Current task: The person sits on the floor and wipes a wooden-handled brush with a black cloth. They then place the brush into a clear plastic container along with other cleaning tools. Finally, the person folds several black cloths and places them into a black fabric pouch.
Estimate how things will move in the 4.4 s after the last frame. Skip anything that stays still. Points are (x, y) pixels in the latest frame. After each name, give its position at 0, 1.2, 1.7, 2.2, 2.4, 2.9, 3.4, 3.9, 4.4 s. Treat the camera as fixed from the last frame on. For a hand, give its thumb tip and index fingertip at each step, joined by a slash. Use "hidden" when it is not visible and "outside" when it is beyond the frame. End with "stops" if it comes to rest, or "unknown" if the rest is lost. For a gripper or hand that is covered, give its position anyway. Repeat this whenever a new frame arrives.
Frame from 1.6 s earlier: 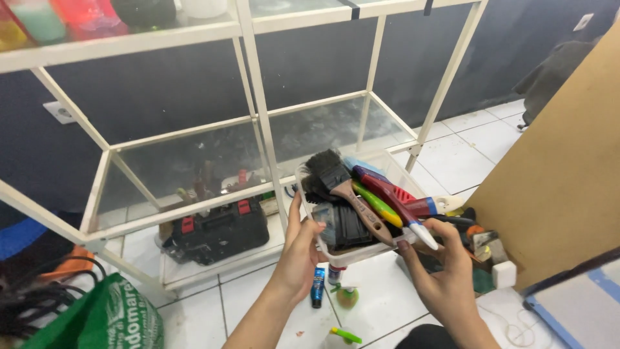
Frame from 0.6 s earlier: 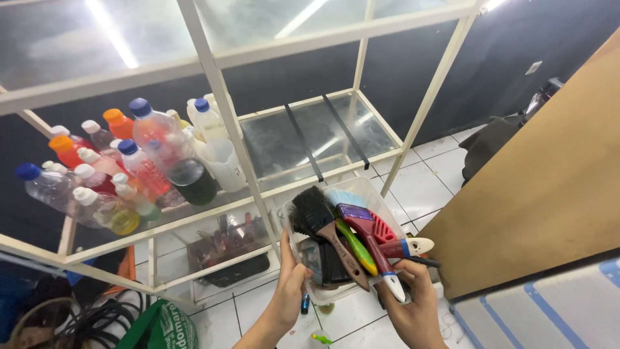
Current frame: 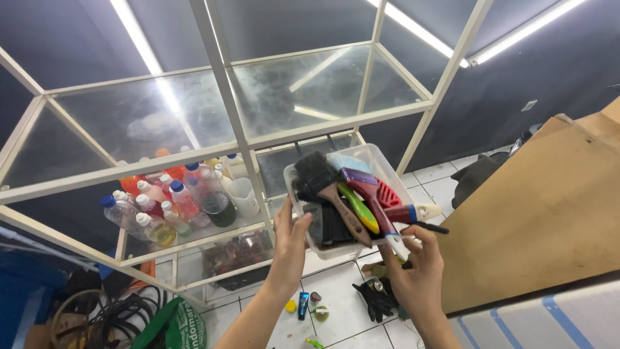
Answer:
clear plastic container of brushes: (349, 202) (357, 73) (356, 75) hidden hidden hidden hidden hidden hidden
left hand: (306, 213)/(289, 196) (353, 128)/(335, 116) (326, 144)/(322, 134) (258, 213)/(275, 195) (248, 247)/(263, 226) (240, 291)/(252, 280) (241, 319)/(254, 309) (254, 345)/(253, 338) outside
right hand: (385, 246)/(403, 235) (382, 99)/(392, 83) (365, 155)/(378, 128) (300, 230)/(306, 208) (284, 261)/(287, 242) (255, 307)/(252, 295) (252, 331)/(247, 324) outside/(278, 345) outside

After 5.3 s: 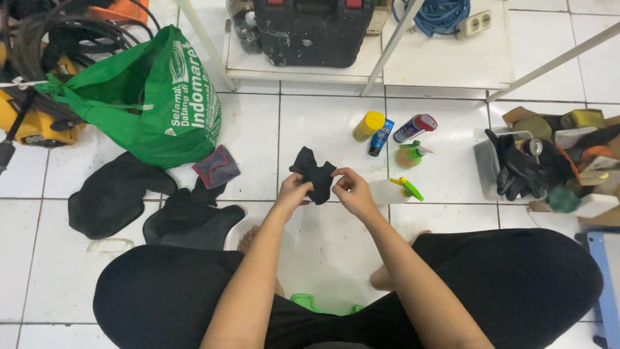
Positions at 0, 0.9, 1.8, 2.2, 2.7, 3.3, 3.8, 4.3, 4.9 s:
small black rag: (314, 175) (313, 179) (331, 226) (347, 245) stops
dark grey-black microfiber towel: (189, 223) (184, 223) (190, 206) (257, 189) (300, 200) (301, 147) (313, 152) (307, 149) (331, 169)
left hand: (314, 189)/(311, 182) (233, 229)/(229, 227) (253, 154)/(255, 164) (277, 148)/(279, 161) (309, 167)/(285, 141) (238, 149)/(242, 141) (237, 142)/(226, 118) (226, 118)/(217, 117) (277, 104)/(272, 98)
right hand: (335, 189)/(332, 175) (319, 207)/(313, 202) (334, 236)/(334, 226) (294, 169)/(300, 157) (322, 139)/(318, 135) (380, 114)/(374, 108) (398, 100)/(395, 96) (385, 115)/(386, 105) (392, 76)/(381, 92)

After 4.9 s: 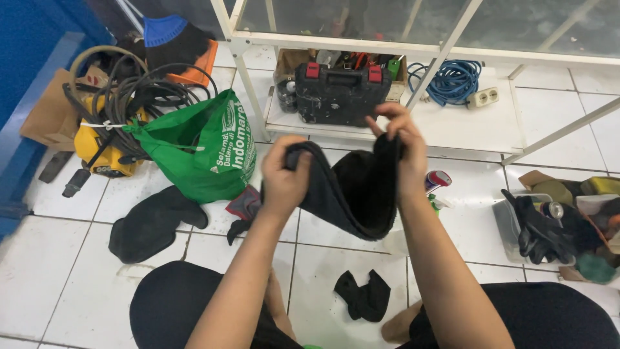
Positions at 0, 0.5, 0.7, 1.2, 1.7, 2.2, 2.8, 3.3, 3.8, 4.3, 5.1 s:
dark grey-black microfiber towel: (349, 194) (343, 194) (329, 178) (305, 186) (339, 204) (332, 204) (325, 241) (323, 236) stops
left hand: (308, 148)/(305, 144) (342, 159)/(333, 159) (329, 152)/(319, 155) (297, 153)/(290, 156) (311, 182)/(306, 169) (309, 245)/(307, 232) (311, 252)/(306, 244) (278, 229)/(276, 226) (264, 239)/(249, 232) (269, 218)/(260, 214) (233, 210)/(214, 205)
right hand: (402, 132)/(393, 143) (349, 146)/(335, 141) (340, 183)/(348, 151) (343, 206)/(352, 190) (369, 177)/(367, 163) (368, 233)/(362, 225) (348, 251)/(347, 247) (351, 231)/(353, 231) (359, 226)/(356, 234) (345, 249)/(345, 231) (350, 245)/(348, 229)

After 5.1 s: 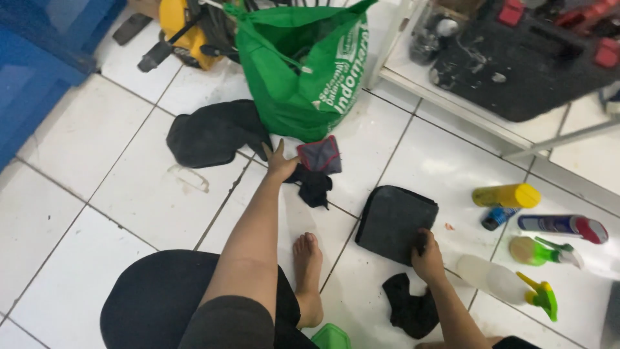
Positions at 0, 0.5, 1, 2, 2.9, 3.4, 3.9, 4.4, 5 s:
black towel with olive underside: (215, 133) (214, 135) (235, 159) (351, 175) (475, 217) (519, 284) (511, 231) (408, 254) (409, 229)
left hand: (302, 154)/(281, 139) (270, 159)/(255, 152) (290, 159)/(292, 166) (370, 148)/(356, 135) (472, 174)/(456, 174) (480, 241)/(487, 206) (452, 234)/(459, 217) (375, 297)/(371, 274) (390, 229)/(371, 205)
right hand: (416, 248)/(420, 229) (419, 246)/(425, 227) (411, 236)/(418, 217) (393, 182)/(387, 178) (461, 240)/(491, 207) (528, 229)/(530, 223) (519, 253)/(523, 249) (416, 291)/(411, 282) (425, 238)/(449, 232)

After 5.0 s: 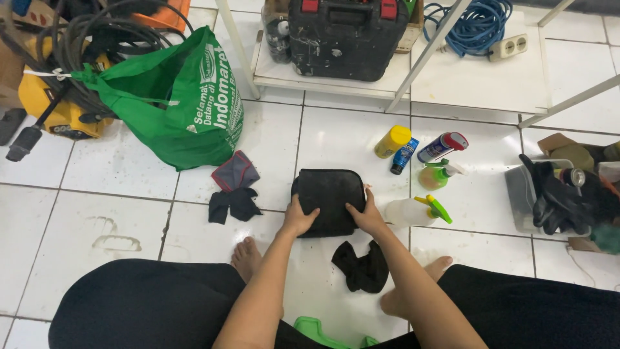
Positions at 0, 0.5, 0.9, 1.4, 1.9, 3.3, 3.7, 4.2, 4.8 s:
black towel with olive underside: (329, 201) (320, 202) (325, 203) (326, 206) (326, 211) (317, 206) (321, 214) stops
small black rag: (233, 205) (233, 205) (233, 205) (233, 205) (233, 205) (233, 205) (233, 205) (241, 208) (310, 169)
left hand: (318, 208)/(297, 195) (305, 215)/(296, 200) (310, 203)/(301, 198) (316, 194)/(301, 204) (312, 213)/(293, 208) (314, 202)/(281, 195) (278, 203)/(260, 196) (270, 220)/(245, 201) (317, 166)/(315, 170)
right hand: (344, 203)/(366, 189) (333, 209)/(344, 195) (343, 211)/(351, 198) (324, 202)/(342, 209) (339, 221)/(354, 213) (338, 207)/(338, 208) (318, 220)/(313, 197) (313, 226)/(312, 204) (311, 188)/(315, 171)

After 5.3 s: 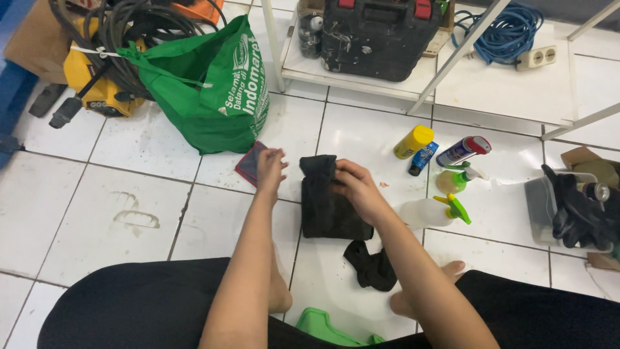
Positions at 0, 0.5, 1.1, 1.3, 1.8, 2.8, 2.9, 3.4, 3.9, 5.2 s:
small black rag: (319, 179) (281, 204) stops
grey cloth with red trim: (252, 164) (258, 164) (335, 132) (363, 148) (359, 171) (371, 156) (383, 158) (355, 156) (358, 149) (340, 223)
left hand: (284, 151)/(279, 152) (283, 174)/(279, 172) (321, 127)/(318, 141) (351, 137)/(344, 142) (343, 164)/(376, 131) (335, 142)/(325, 141) (335, 143)/(326, 143) (362, 134)/(353, 133) (350, 136)/(351, 109) (331, 255)/(328, 247)
right hand: (332, 170)/(323, 167) (333, 231)/(338, 205) (335, 223)/(335, 200) (375, 164)/(361, 162) (376, 167)/(379, 121) (430, 129)/(425, 125) (438, 127)/(432, 124) (368, 143)/(368, 132) (360, 151)/(365, 130) (364, 244)/(356, 243)

